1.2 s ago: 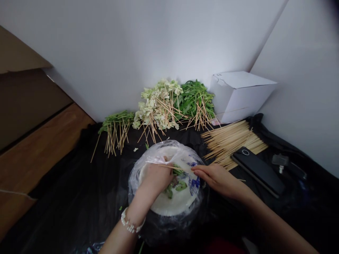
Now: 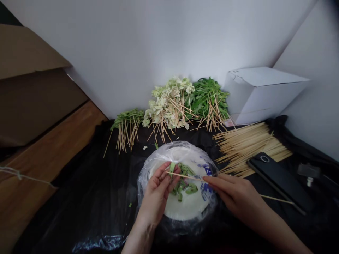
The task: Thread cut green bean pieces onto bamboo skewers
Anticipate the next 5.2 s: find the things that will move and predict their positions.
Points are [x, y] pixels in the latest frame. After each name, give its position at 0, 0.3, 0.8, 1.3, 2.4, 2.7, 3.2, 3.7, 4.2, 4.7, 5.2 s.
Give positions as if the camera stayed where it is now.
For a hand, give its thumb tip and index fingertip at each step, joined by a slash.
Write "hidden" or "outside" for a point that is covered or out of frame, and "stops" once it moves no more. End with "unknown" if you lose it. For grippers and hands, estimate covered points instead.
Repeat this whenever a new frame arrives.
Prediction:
bamboo skewer: [217, 184] [219, 183] [217, 182] [220, 183] [200, 165] [212, 167] [219, 155] [215, 157] [213, 161] [211, 163] [212, 164]
white plate in a plastic bag: [179, 186] [179, 186] [179, 186] [179, 186] [179, 186] [179, 186] [178, 178] stops
green bean piece: [172, 168] [166, 166] [166, 165] [166, 166] [161, 169] [177, 171] [187, 150] [183, 159] [183, 161] [183, 166] [183, 165]
green bean piece: hidden hidden hidden hidden hidden hidden hidden hidden [172, 164] [165, 162] [166, 167]
left hand: [173, 174]/[170, 164] [166, 171]/[164, 162] [167, 170]/[164, 161] [167, 171]/[164, 162] [163, 177]/[160, 172] [176, 177]/[174, 172] [164, 163]/[165, 152] [174, 178]/[183, 179] [172, 168]/[173, 165] [168, 166]/[167, 162] [167, 166]/[166, 164]
right hand: [215, 185]/[202, 180] [215, 183]/[203, 176] [215, 183]/[203, 176] [217, 184]/[204, 177] [189, 170]/[182, 166] [188, 174]/[182, 169] [196, 152]/[192, 152] [191, 162]/[187, 160] [192, 164]/[187, 160] [194, 167]/[185, 162] [195, 167]/[185, 162]

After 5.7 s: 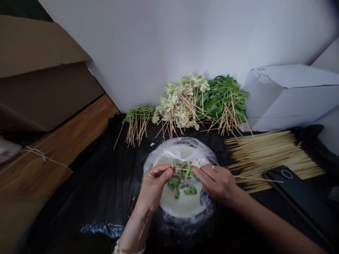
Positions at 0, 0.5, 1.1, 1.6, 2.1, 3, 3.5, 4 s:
bamboo skewer: [222, 174] [221, 176] [220, 171] [223, 165] [203, 155] [202, 158] [201, 164] [202, 164]
white plate in a plastic bag: [181, 183] [181, 183] [180, 182] [170, 172] [167, 175] stops
green bean piece: [189, 170] [187, 171] [190, 165] [188, 158] [179, 151] [180, 152] [175, 161] [174, 162]
green bean piece: [173, 167] [176, 168] [187, 166] [185, 159] [177, 153] [177, 154] [172, 162] [171, 164]
green bean piece: hidden hidden hidden hidden hidden [169, 166] [160, 157] [157, 161]
left hand: [174, 170]/[171, 167] [181, 172]/[178, 170] [163, 160]/[165, 144] [153, 156]/[154, 143] [175, 168]/[181, 169] [170, 169]/[172, 166] [157, 162]/[159, 156] [160, 164]/[159, 158]
right hand: [202, 174]/[193, 169] [200, 176]/[191, 171] [201, 169]/[194, 164] [197, 162]/[193, 161] [187, 154]/[182, 154] [188, 157]/[182, 155] [186, 164]/[179, 161] [184, 165]/[178, 161]

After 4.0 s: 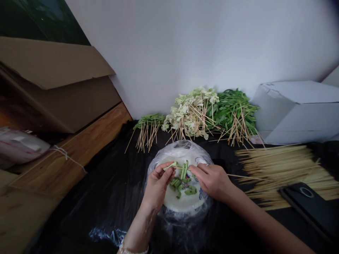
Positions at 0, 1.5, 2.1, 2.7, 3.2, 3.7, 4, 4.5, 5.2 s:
green bean piece: [171, 167] [170, 164] [174, 165] [176, 166] [179, 169] [182, 166] stops
left hand: [174, 169]/[172, 164] [171, 170]/[169, 165] [176, 171]/[173, 167] [178, 172]/[175, 170] [182, 173]/[179, 172] [172, 182]/[176, 180] [173, 183]/[180, 183] [179, 180]/[185, 177] [183, 181]/[182, 178]

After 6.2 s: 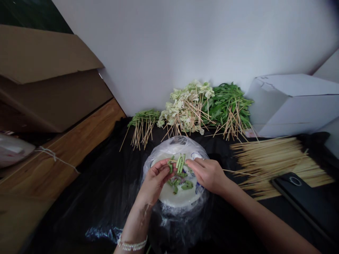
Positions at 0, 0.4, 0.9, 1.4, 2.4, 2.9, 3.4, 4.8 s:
bamboo skewer: [212, 167] [212, 168] [211, 168] [211, 169] [212, 169] [210, 171] [212, 170] [208, 174]
green bean piece: [183, 163] [183, 164] [182, 164] [182, 165] [183, 167] [181, 171] [184, 169] [178, 175]
green bean piece: [180, 164] [180, 165] [179, 166] [179, 166] [181, 168] [178, 173] [181, 170] [175, 176]
green bean piece: [178, 163] [178, 163] [177, 164] [177, 164] [178, 166] [175, 171] [179, 167] [173, 174]
green bean piece: [171, 165] [168, 160] [168, 160] [167, 160] [174, 163] [172, 167] [174, 166] [171, 172]
left hand: [172, 167]/[171, 161] [168, 164]/[168, 161] [168, 163]/[167, 161] [168, 163]/[166, 159] [170, 170]/[169, 164] [167, 163]/[170, 164] [162, 159]/[163, 166] [162, 155]/[175, 157]
right hand: [193, 166]/[187, 163] [192, 167]/[186, 163] [192, 167]/[186, 163] [192, 167]/[186, 163] [194, 168]/[188, 168] [191, 173]/[184, 170] [195, 172]/[187, 167] [187, 177]/[182, 172]

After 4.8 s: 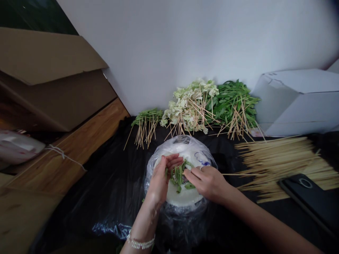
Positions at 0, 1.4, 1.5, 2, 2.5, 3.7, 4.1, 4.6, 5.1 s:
bamboo skewer: [212, 174] [213, 173] [213, 173] [215, 169] [214, 170] [214, 171] [213, 172] [213, 172] [182, 160]
green bean piece: [181, 174] [183, 168] [184, 168] [187, 162] [186, 164] [185, 167] [184, 168] [185, 167] [151, 153]
green bean piece: [179, 175] [181, 170] [181, 169] [184, 163] [183, 165] [182, 168] [181, 169] [182, 169] [149, 154]
green bean piece: [176, 174] [179, 167] [179, 166] [182, 161] [181, 163] [179, 165] [179, 167] [180, 166] [146, 151]
green bean piece: [174, 171] [175, 164] [176, 164] [178, 160] [177, 162] [176, 165] [177, 166] [177, 165] [143, 150]
green bean piece: hidden hidden hidden hidden hidden [168, 162] [172, 162] [174, 161] [139, 150]
left hand: [165, 154]/[178, 156] [175, 166]/[173, 164] [177, 166]/[174, 165] [168, 162]/[171, 162] [169, 178]/[175, 182] [170, 163]/[169, 156] [174, 165]/[172, 158] [175, 167]/[173, 165] [149, 153]/[148, 150]
right hand: [191, 177]/[185, 172] [196, 171]/[188, 168] [196, 172]/[188, 167] [198, 166]/[191, 163] [196, 167]/[190, 164] [195, 170]/[188, 166] [195, 171]/[188, 167] [196, 170]/[188, 166] [197, 167]/[188, 160]

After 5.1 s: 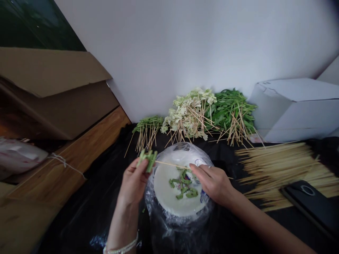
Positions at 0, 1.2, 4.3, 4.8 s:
bamboo skewer: [183, 167] [126, 146] hidden hidden
green bean piece: [153, 161] [108, 120] hidden hidden
green bean piece: [150, 162] [107, 118] hidden hidden
green bean piece: [148, 159] [106, 115] hidden hidden
green bean piece: [145, 158] [105, 113] hidden hidden
green bean piece: [141, 158] [102, 112] hidden hidden
left hand: [151, 161]/[149, 158] [133, 151]/[133, 148] unknown
right hand: [198, 174]/[190, 167] [189, 178]/[183, 172] [212, 147]/[213, 141] [214, 148]/[214, 146]

